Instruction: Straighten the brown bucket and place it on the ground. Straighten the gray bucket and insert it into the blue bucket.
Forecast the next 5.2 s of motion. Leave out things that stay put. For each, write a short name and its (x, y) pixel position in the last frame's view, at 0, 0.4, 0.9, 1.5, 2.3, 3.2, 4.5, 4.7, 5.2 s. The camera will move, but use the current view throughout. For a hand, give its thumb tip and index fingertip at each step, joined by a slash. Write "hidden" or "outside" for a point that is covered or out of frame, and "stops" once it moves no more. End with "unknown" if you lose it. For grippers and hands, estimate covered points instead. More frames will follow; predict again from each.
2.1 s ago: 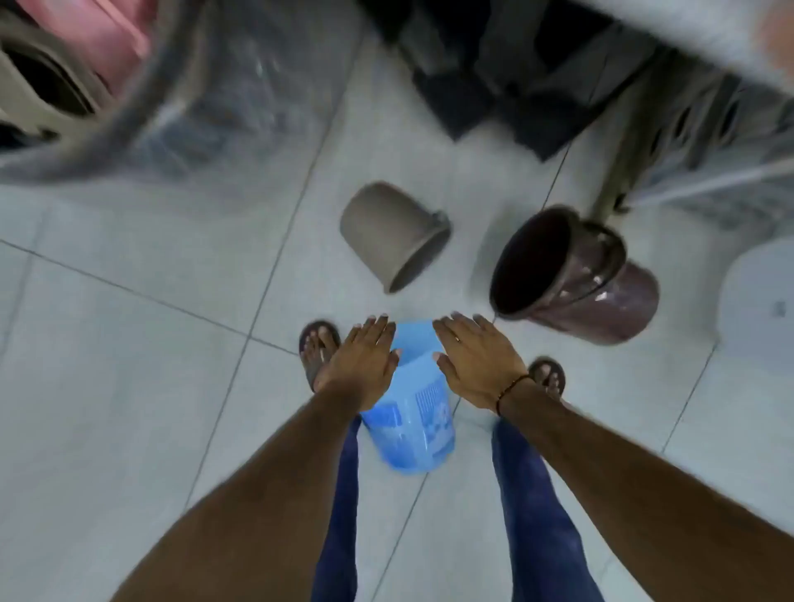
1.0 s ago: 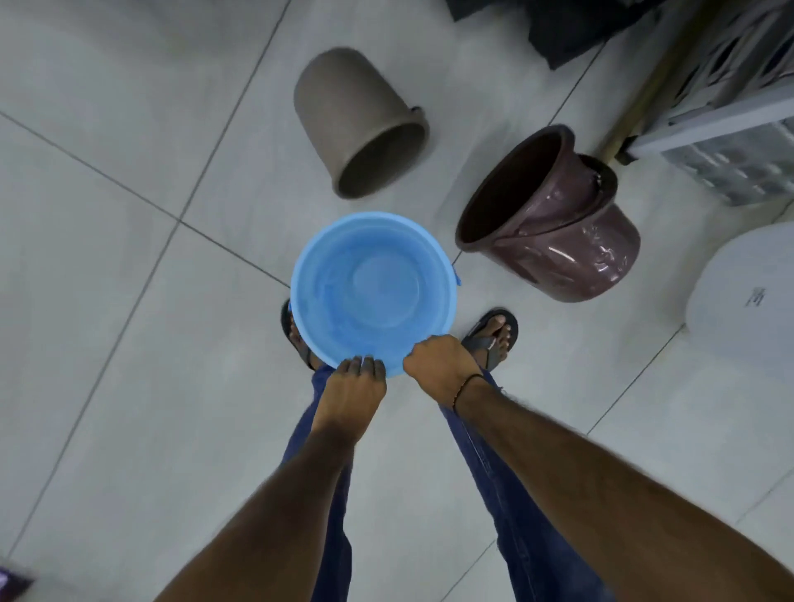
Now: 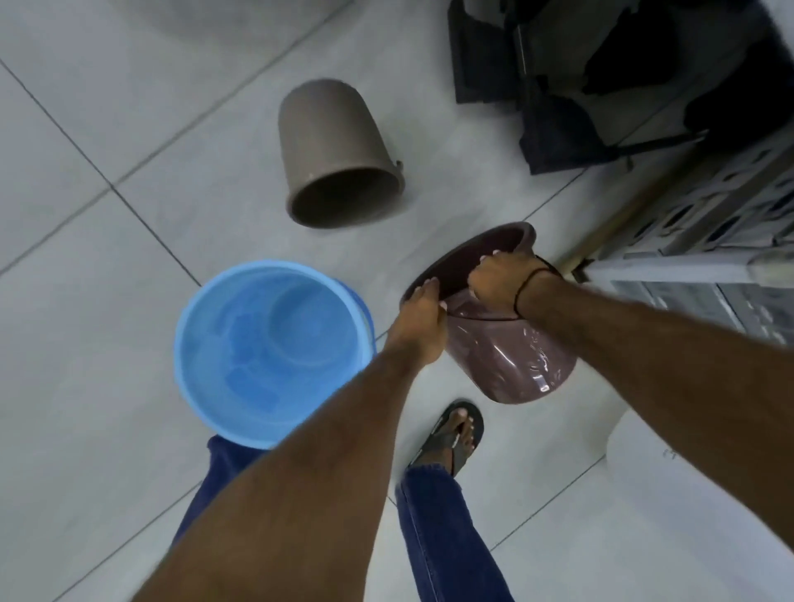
dark brown plastic bucket: (494, 317) (489, 304) (495, 290) (517, 325) (510, 328) stops
small gray plastic bucket: (337, 155) (337, 155) (337, 155) (337, 155) (337, 148) (337, 174) (273, 365) (286, 356) (294, 358)
left hand: (438, 306)/(436, 284) (474, 322)/(477, 312) (459, 390)/(470, 367) (381, 286)/(427, 271) (334, 138)/(338, 157) (253, 195)/(280, 197) (129, 543)/(159, 509) (195, 464)/(215, 452) (215, 437)/(238, 414)
right hand: (474, 283)/(479, 281) (507, 308)/(513, 305) (515, 395)/(507, 382) (488, 361)/(482, 344) (301, 176)/(300, 178) (326, 221)/(320, 223) (301, 505)/(294, 503) (308, 461)/(306, 458) (313, 444)/(307, 420)

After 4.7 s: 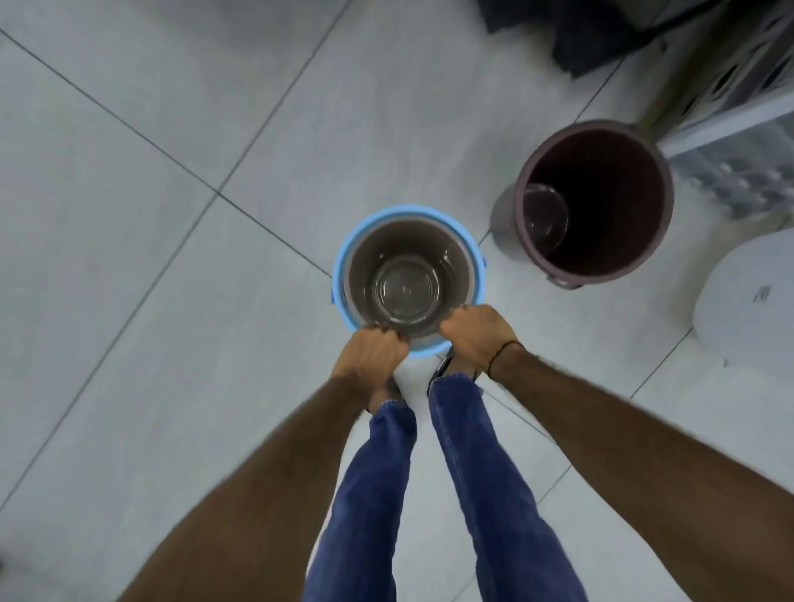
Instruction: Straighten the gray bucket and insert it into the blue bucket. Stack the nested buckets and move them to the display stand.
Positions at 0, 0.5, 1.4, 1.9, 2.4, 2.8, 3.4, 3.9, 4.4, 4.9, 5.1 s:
blue plastic bucket: (408, 281) (408, 281) (502, 102) (766, 60) (644, 194) (606, 223) (588, 226) (613, 224) outside hidden hidden
dark brown plastic bucket: (586, 205) (586, 205) (586, 205) (586, 205) (586, 205) (590, 230) (598, 273) (606, 312) (715, 16) hidden hidden
small gray plastic bucket: (408, 281) (406, 289) (537, 56) outside (681, 192) (627, 226) (605, 232) (641, 228) hidden hidden hidden
left hand: (378, 358)/(387, 350) (374, 349)/(385, 331) (431, 197)/(479, 151) (711, 170)/(736, 145) (603, 268)/(635, 242) (573, 292)/(585, 270) (545, 249)/(533, 253) (577, 236)/(551, 239) unknown
right hand: (460, 337)/(456, 339) (450, 338)/(439, 325) (642, 152)/(596, 132) outside (735, 266)/(727, 268) (677, 288)/(665, 290) (673, 241)/(676, 246) (705, 238)/(707, 245) unknown

